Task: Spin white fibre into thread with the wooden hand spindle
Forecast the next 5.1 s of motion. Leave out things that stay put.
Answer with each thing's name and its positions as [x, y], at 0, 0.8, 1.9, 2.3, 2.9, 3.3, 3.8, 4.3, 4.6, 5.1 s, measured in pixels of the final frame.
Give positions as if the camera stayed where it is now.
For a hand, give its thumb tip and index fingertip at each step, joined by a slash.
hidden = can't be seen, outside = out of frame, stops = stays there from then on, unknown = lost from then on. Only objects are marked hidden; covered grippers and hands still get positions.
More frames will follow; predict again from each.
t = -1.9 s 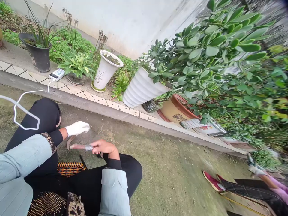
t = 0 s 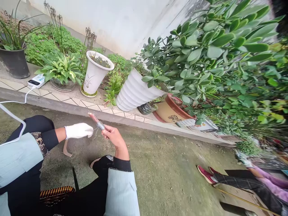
straight wooden spindle stick wound with thread: [101, 125] [114, 125] [105, 128] [87, 150] [105, 128] [86, 151] [100, 134] [103, 134] [105, 127] [111, 130]
curved wooden stick: [66, 149] [69, 148] [75, 155] [69, 150] [67, 147] [66, 146] [65, 150] [64, 148] [62, 148] [66, 148]
left hand: [91, 134]/[88, 137] [92, 134]/[89, 138] [91, 145]/[87, 148] [88, 130]/[85, 132] [89, 146]/[86, 149] [87, 126]/[85, 129] [91, 139]/[87, 142] [90, 135]/[88, 138] [92, 141]/[88, 144] [92, 134]/[90, 138]
right hand: [102, 131]/[99, 127] [113, 130]/[111, 132] [106, 134]/[105, 134] [93, 154]/[92, 155] [106, 133]/[104, 133] [93, 155]/[90, 155] [103, 139]/[101, 139] [104, 141]/[100, 135] [106, 133]/[104, 131] [109, 136]/[107, 134]

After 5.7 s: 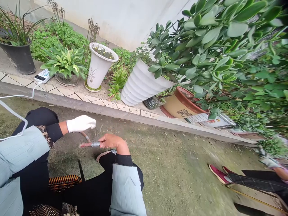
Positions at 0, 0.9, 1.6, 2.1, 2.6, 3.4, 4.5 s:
straight wooden spindle stick wound with thread: [95, 144] [106, 126] [116, 120] [93, 145] [105, 126] [115, 121] [104, 124]
curved wooden stick: [84, 135] [86, 137] [79, 136] [76, 137] [71, 139] [73, 139] hidden
left hand: [94, 126]/[91, 128] [95, 130]/[92, 133] [96, 132]/[93, 135] [95, 125]/[93, 127] [95, 132]/[93, 135] [94, 135]/[91, 137] unknown
right hand: [102, 147]/[100, 149] [108, 131]/[107, 132] [116, 124]/[115, 125] [100, 149]/[95, 146] [108, 132]/[106, 131] [115, 126]/[113, 124] [105, 133]/[100, 128]

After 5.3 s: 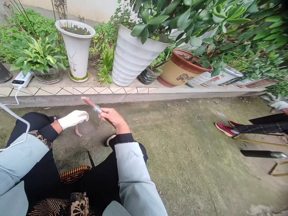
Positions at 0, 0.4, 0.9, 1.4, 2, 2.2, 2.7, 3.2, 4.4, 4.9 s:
straight wooden spindle stick wound with thread: [97, 109] [91, 133] [98, 110] [97, 113] [117, 102] [105, 135] [111, 117] [114, 106] [95, 135] [104, 111]
curved wooden stick: [77, 130] [78, 130] [80, 132] [81, 132] [87, 133] [84, 139] [91, 140] [94, 140] [94, 140] [92, 135]
left hand: [88, 118]/[87, 122] [87, 122]/[86, 124] [89, 124]/[87, 127] [90, 121]/[89, 124] [94, 123]/[93, 125] [96, 124]/[95, 126] [97, 128]/[96, 130] [97, 126]/[96, 128] [93, 120]/[90, 122] [95, 126]/[92, 128]
right hand: [100, 115]/[97, 114] [98, 133]/[95, 133] [100, 117]/[99, 117] [100, 120]/[96, 118] [115, 107]/[113, 106] [111, 136]/[110, 135] [112, 124]/[111, 123] [113, 114]/[110, 112] [102, 137]/[100, 137] [105, 115]/[105, 116]

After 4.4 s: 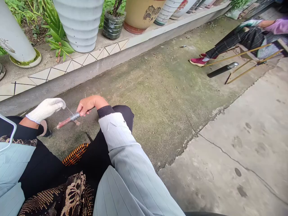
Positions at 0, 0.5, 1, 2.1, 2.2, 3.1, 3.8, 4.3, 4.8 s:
straight wooden spindle stick wound with thread: [74, 117] [74, 91] [66, 95] [76, 90] [76, 100] [67, 97] [74, 121] [74, 90] [65, 94]
curved wooden stick: [76, 122] [71, 119] [71, 119] [67, 119] [67, 117] [63, 121] [65, 120] [65, 120] [62, 122]
left hand: [64, 105]/[64, 108] [69, 109]/[69, 113] [65, 104]/[66, 107] [67, 110]/[67, 113] [63, 107]/[64, 110] [62, 105]/[64, 107] [67, 113]/[65, 116] [67, 111]/[67, 115] [63, 106]/[65, 109]
right hand: [82, 116]/[81, 117] [77, 95]/[78, 96] [71, 99]/[71, 101] [80, 94]/[81, 95] [82, 104]/[83, 104] [72, 103]/[71, 103] [80, 119]/[82, 119] [78, 95]/[79, 97] [72, 101]/[73, 102]

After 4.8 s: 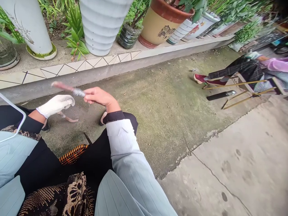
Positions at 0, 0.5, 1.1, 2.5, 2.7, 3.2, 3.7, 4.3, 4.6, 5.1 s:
straight wooden spindle stick wound with thread: [78, 92] [84, 112] [85, 94] [77, 86] [78, 104] [82, 82] [81, 117] [81, 96] [74, 116] [83, 99]
curved wooden stick: [68, 119] [74, 114] [74, 123] [63, 120] [64, 127] [60, 118] [60, 123] [53, 123] [64, 115] [56, 120]
left hand: [73, 103]/[73, 106] [72, 105]/[72, 108] [74, 110]/[73, 113] [70, 110]/[69, 114] [70, 114]/[67, 118] [70, 108]/[71, 113] [70, 112]/[69, 115] [72, 112]/[71, 116] [67, 107]/[67, 111] [66, 110]/[67, 114]
right hand: [83, 100]/[83, 101] [90, 113]/[90, 114] [90, 99]/[90, 100] [81, 92]/[80, 93] [84, 107]/[84, 108] [83, 87]/[84, 91] [87, 117]/[88, 118] [85, 101]/[85, 102] [81, 115]/[79, 115] [87, 103]/[87, 103]

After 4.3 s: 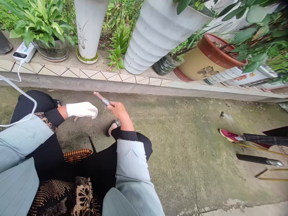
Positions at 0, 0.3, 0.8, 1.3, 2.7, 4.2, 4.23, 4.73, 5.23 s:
straight wooden spindle stick wound with thread: [106, 102] [96, 119] [106, 105] [113, 94] [112, 93] [106, 103] [111, 98] [96, 123] [103, 109]
curved wooden stick: [76, 118] [88, 115] [81, 117] [81, 117] [83, 118] [87, 116] [87, 116] [81, 116] [84, 120]
left hand: [96, 115]/[92, 118] [93, 109]/[91, 112] [93, 112]/[91, 116] [95, 110]/[93, 113] [95, 109]/[93, 112] [93, 106]/[92, 108] [94, 106]/[93, 109] [91, 108]/[90, 110] [95, 116]/[91, 118]
right hand: [108, 108]/[107, 109] [103, 121]/[101, 120] [109, 110]/[108, 110] [112, 101]/[108, 100] [111, 101]/[107, 98] [109, 109]/[104, 107] [111, 103]/[106, 102] [103, 126]/[100, 126] [106, 114]/[105, 115]

